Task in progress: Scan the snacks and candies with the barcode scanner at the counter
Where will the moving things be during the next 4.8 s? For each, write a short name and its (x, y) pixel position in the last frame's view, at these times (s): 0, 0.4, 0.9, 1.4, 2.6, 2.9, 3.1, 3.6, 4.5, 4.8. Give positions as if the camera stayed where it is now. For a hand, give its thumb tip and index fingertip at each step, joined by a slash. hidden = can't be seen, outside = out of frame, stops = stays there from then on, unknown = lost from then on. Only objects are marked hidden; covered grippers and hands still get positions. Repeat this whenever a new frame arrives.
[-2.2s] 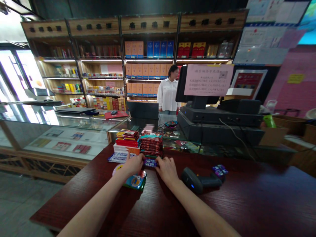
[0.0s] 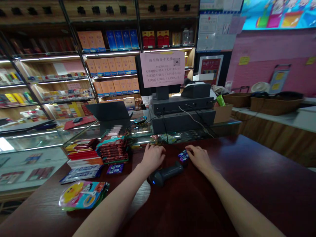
purple candy stick pack: (184, 153) (184, 153) (188, 152) (190, 149) (169, 152) (160, 157) (156, 158) (148, 157) (140, 153) (138, 153)
left hand: (164, 155)/(165, 153) (175, 155)/(177, 152) (180, 152)/(186, 150) (184, 154)/(185, 147) (162, 154)/(165, 148) (152, 160)/(155, 155) (147, 163)/(150, 158) (140, 164)/(142, 161) (132, 159)/(133, 156) (131, 158)/(131, 156)
right hand: (188, 151)/(186, 149) (192, 152)/(183, 147) (194, 153)/(186, 147) (195, 152)/(191, 146) (176, 154)/(172, 148) (169, 158)/(165, 152) (166, 159)/(161, 154) (162, 160)/(157, 155) (168, 179)/(156, 167) (167, 179)/(157, 164)

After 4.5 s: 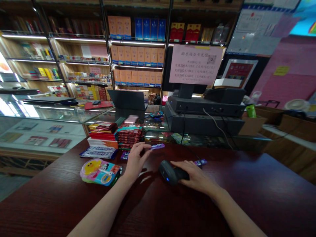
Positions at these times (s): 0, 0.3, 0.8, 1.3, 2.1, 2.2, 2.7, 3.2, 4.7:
black handheld barcode scanner: (172, 173) (173, 172) (174, 168) (176, 166) (175, 169) (175, 171) stops
purple candy stick pack: (157, 147) (156, 146) (155, 144) (154, 144) (154, 143) (154, 143) (158, 147) (162, 152) (173, 157)
left hand: (150, 150)/(150, 148) (148, 149)/(148, 147) (149, 147)/(147, 146) (149, 146)/(147, 147) (150, 147)/(147, 147) (151, 148)/(147, 147) (152, 151)/(148, 146) (155, 156)/(155, 152) (166, 162)/(164, 153)
right hand: (181, 179)/(171, 164) (180, 178)/(172, 162) (180, 174)/(175, 155) (182, 173)/(177, 155) (181, 176)/(175, 159) (181, 177)/(174, 160) (181, 179)/(174, 160) (182, 170)/(177, 155) (183, 157)/(180, 154)

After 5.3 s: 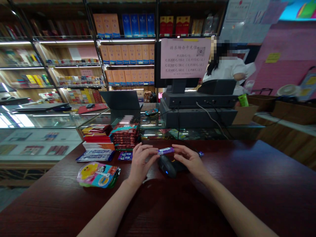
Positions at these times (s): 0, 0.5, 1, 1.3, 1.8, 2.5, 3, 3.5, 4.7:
black handheld barcode scanner: (172, 167) (172, 167) (170, 166) (169, 167) (169, 167) (169, 166) (170, 165) (171, 166) (169, 178)
purple candy stick pack: (165, 151) (149, 142) (149, 143) (150, 144) (150, 145) (150, 144) (148, 144) (149, 144) (152, 143)
left hand: (157, 155)/(157, 153) (141, 146)/(141, 145) (142, 147)/(142, 146) (144, 148)/(144, 148) (144, 148)/(145, 148) (144, 148)/(145, 148) (143, 148)/(144, 147) (143, 148)/(144, 147) (142, 145)/(143, 144)
right hand: (175, 155)/(172, 146) (179, 173)/(170, 159) (176, 172)/(168, 159) (174, 174)/(168, 159) (174, 175)/(168, 161) (175, 172)/(167, 153) (176, 172)/(169, 150) (175, 173)/(169, 150) (164, 153)/(160, 142)

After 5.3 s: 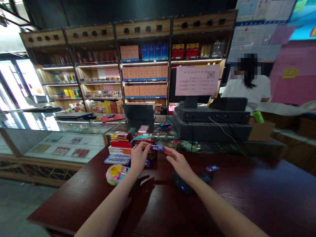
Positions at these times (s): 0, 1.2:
purple candy stick pack: (157, 148) (144, 159)
left hand: (150, 145)/(150, 147) (135, 158)/(138, 159)
right hand: (166, 158)/(163, 147) (149, 160)/(148, 155)

